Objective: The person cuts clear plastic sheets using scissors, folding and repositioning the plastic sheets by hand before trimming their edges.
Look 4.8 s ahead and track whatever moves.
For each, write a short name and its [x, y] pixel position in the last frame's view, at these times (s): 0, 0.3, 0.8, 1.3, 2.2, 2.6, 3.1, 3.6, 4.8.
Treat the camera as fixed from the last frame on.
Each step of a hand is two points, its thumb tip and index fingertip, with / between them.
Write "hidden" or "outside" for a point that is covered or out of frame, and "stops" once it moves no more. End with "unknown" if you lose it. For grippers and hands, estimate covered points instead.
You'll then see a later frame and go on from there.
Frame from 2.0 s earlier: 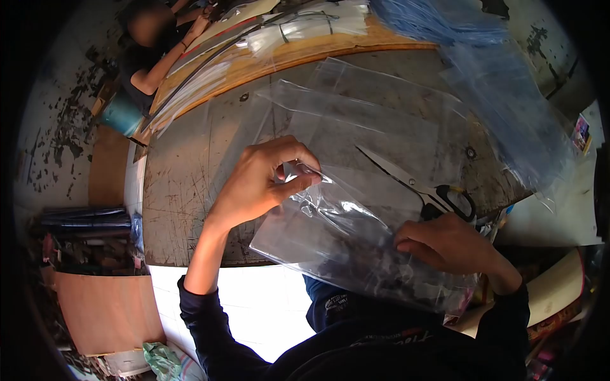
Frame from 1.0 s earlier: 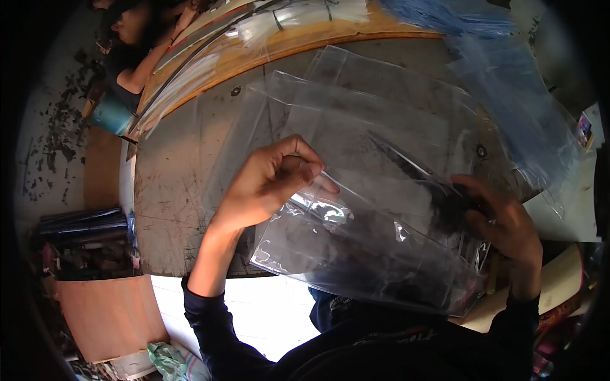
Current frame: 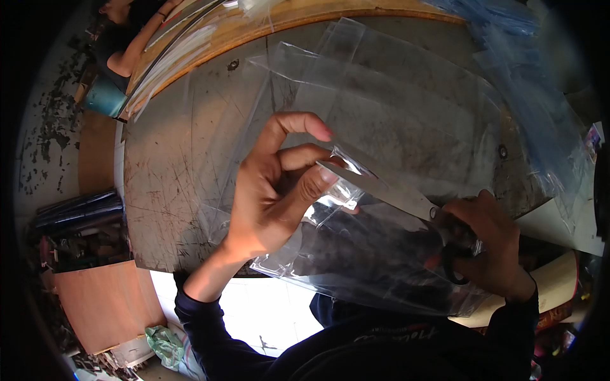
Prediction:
black-handled scissors: [424, 210] [422, 210] [421, 205] [423, 204] [459, 128] [467, 136] [467, 136] [467, 136] [450, 113]
clear plastic sheet: [367, 243] [373, 240] [366, 238] [366, 236] [413, 340] [418, 354] hidden [557, 126] [548, 141]
clear plastic sheet: [396, 119] [396, 119] [396, 119] [396, 119] [396, 119] [396, 119] [396, 119] [396, 119] [375, 171]
left hand: [330, 170]/[322, 127] [336, 173]/[323, 130] [339, 164]/[321, 128] [336, 162]/[321, 130] [302, 379]/outside [278, 369]/[256, 347] [345, 273]/[344, 214] [354, 269]/[346, 231] [329, 240]/[332, 240]
right hand: [435, 257]/[444, 210] [434, 264]/[440, 213] [440, 282]/[432, 215] [440, 274]/[435, 213] [478, 189]/[495, 155] [453, 327]/[459, 302] unknown

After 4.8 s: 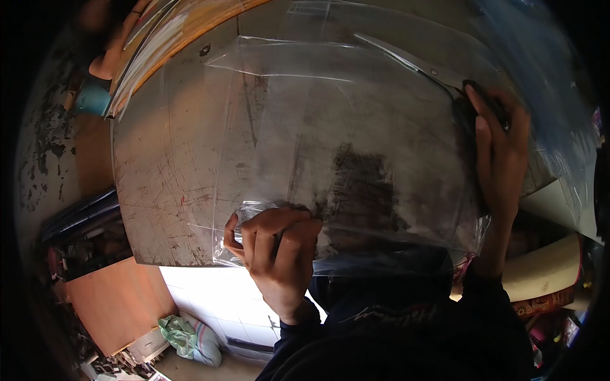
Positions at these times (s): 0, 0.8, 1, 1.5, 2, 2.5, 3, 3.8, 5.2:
black-handled scissors: [443, 82] [440, 81] [440, 80] [434, 78] [432, 77] [430, 79] [428, 78] [430, 80] [530, 120]
clear plastic sheet: [362, 148] [348, 138] [347, 139] [354, 145] [356, 146] [353, 146] [356, 150] [358, 156] [342, 145]
left hand: [314, 225]/[315, 226] [403, 259]/[420, 246] [402, 260]/[416, 251] [245, 203]/[254, 177] [239, 196]/[241, 192] [244, 188]/[222, 166] [256, 195]/[242, 184] [288, 207]/[211, 207] [221, 248]/[191, 244]
right hand: [475, 119]/[474, 89] [464, 118]/[464, 88] [464, 117]/[463, 89] [471, 118]/[457, 86] [468, 116]/[458, 86] [466, 117]/[457, 86] [463, 118]/[455, 84] [467, 119]/[454, 86] [532, 164]/[532, 128]

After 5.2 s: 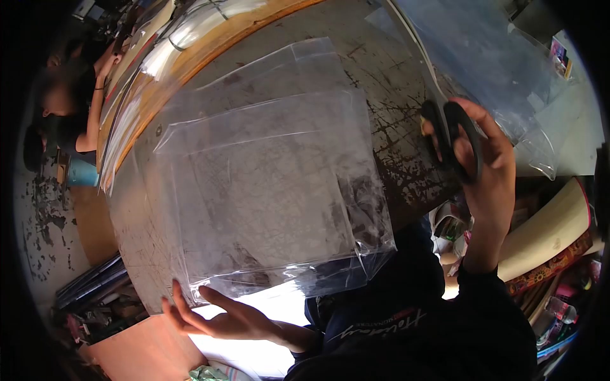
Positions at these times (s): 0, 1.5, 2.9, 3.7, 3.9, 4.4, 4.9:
black-handled scissors: [437, 95] [429, 148] [484, 168] [457, 199] [458, 197] [457, 189] [449, 181]
clear plastic sheet: [276, 186] [270, 200] [287, 212] [289, 212] [292, 212] [287, 218] [286, 222]
left hand: [193, 286]/[173, 287] [219, 290]/[207, 267] [344, 165]/[351, 133] [364, 165]/[361, 148] [365, 167]/[363, 151] [336, 160]/[340, 143] [338, 152]/[346, 145]
right hand: [456, 141]/[448, 101] [452, 219]/[442, 146] [461, 238]/[468, 188] [471, 222]/[472, 188] [472, 220]/[472, 187] [469, 217]/[470, 183] [471, 209]/[462, 176]

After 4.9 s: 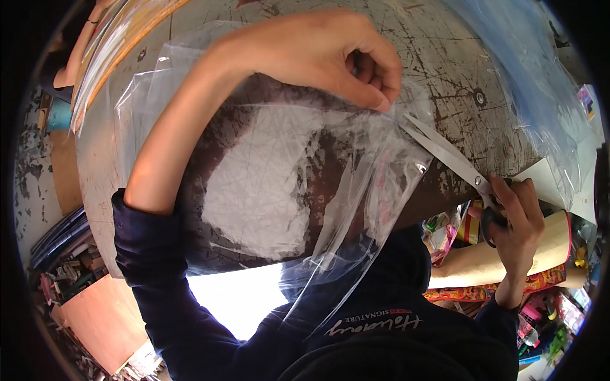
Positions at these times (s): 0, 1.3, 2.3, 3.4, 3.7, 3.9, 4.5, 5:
black-handled scissors: [474, 177] [473, 174] [469, 171] [470, 161] [471, 162] [471, 158] [465, 154] [465, 157]
left hand: [381, 108]/[388, 103] [379, 109]/[387, 104] [388, 107]/[390, 102] [373, 95]/[372, 94] [354, 99]/[349, 94] [360, 93]/[356, 91] [360, 84]/[357, 88] [361, 87]/[358, 88]
right hand: [487, 212]/[493, 177] [485, 204]/[493, 174] [468, 219]/[484, 178] [474, 235]/[481, 177] [478, 235]/[482, 180] [481, 232]/[485, 178] [470, 228]/[478, 171] [470, 225]/[477, 174]

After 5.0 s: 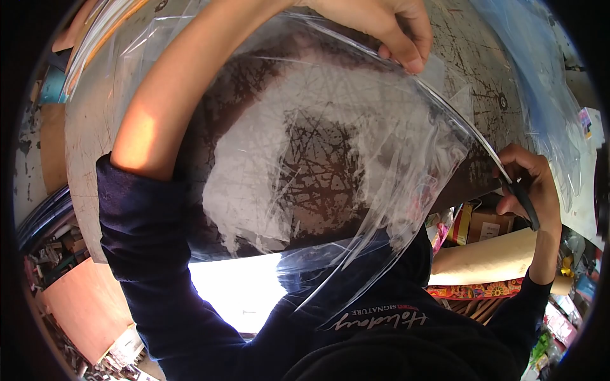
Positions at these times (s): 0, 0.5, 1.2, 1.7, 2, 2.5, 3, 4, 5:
black-handled scissors: [490, 152] [493, 152] [483, 141] [484, 141] [478, 133] [473, 133] [476, 141] [461, 131] [460, 127]
clear plastic sheet: [313, 162] [314, 160] [311, 159] [313, 155] [311, 155] [306, 153] [308, 158] [306, 152] [303, 154]
left hand: [417, 69]/[407, 72] [389, 61]/[382, 56] [393, 59]/[385, 59] [377, 52]/[366, 47] [376, 50]/[369, 49] [369, 46]/[364, 48] [336, 40]/[331, 34] [339, 34]/[336, 30] [320, 32]/[315, 24]
right hand: [495, 214]/[495, 170] [500, 218]/[498, 169] [491, 209]/[493, 160] [489, 208]/[492, 155] [482, 200]/[489, 152] [476, 196]/[484, 148] [476, 199]/[488, 151] [459, 185]/[487, 141] [459, 175]/[496, 130]

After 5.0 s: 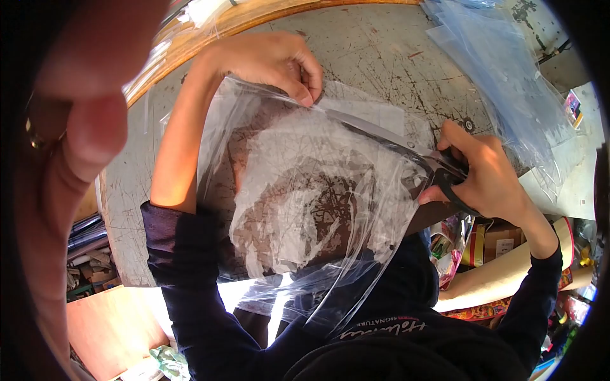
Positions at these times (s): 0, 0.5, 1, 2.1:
black-handled scissors: [421, 159] [415, 157] [418, 155] [404, 154]
right hand: [427, 198]/[452, 153] [423, 194]/[451, 154] [428, 193]/[448, 146] [415, 187]/[435, 143]

